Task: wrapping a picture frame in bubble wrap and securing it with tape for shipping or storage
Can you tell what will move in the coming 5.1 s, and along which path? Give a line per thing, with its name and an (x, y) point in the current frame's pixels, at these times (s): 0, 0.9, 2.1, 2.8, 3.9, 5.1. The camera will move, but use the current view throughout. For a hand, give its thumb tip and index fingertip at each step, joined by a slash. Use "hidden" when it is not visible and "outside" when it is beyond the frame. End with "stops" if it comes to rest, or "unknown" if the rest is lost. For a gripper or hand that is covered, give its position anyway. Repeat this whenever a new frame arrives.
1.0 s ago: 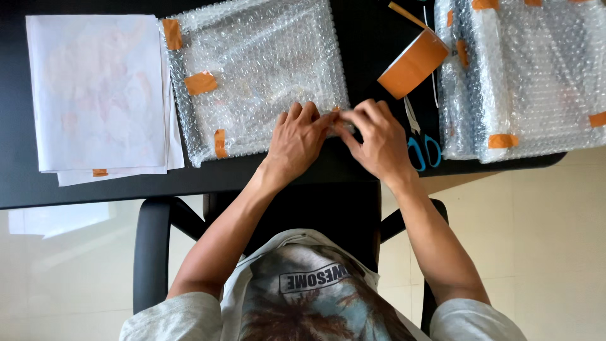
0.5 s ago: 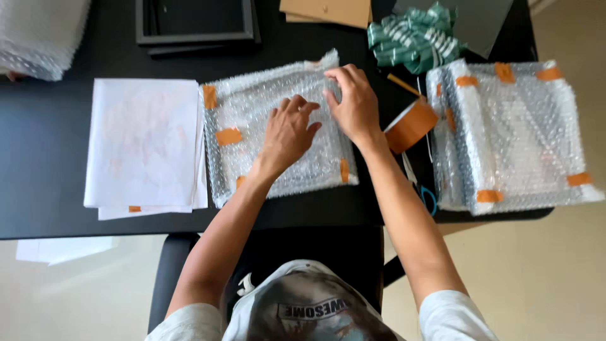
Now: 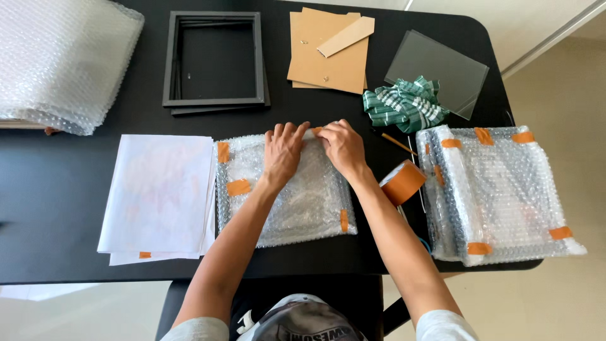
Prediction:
bubble-wrapped picture frame: (286, 188) (284, 186) (281, 171) (367, 202) (481, 188) (506, 184)
orange tape roll: (402, 182) (402, 182) (402, 182) (402, 182) (402, 182) (393, 203)
left hand: (303, 146)/(308, 125) (297, 154)/(315, 148) (227, 139)/(233, 141) (313, 179)/(320, 179) (480, 184)/(449, 173) (354, 161)/(344, 163)
right hand: (322, 138)/(318, 139) (332, 159)/(329, 145) (332, 192)/(348, 163) (467, 191)/(455, 172) (564, 169)/(565, 160) (374, 230)/(412, 199)

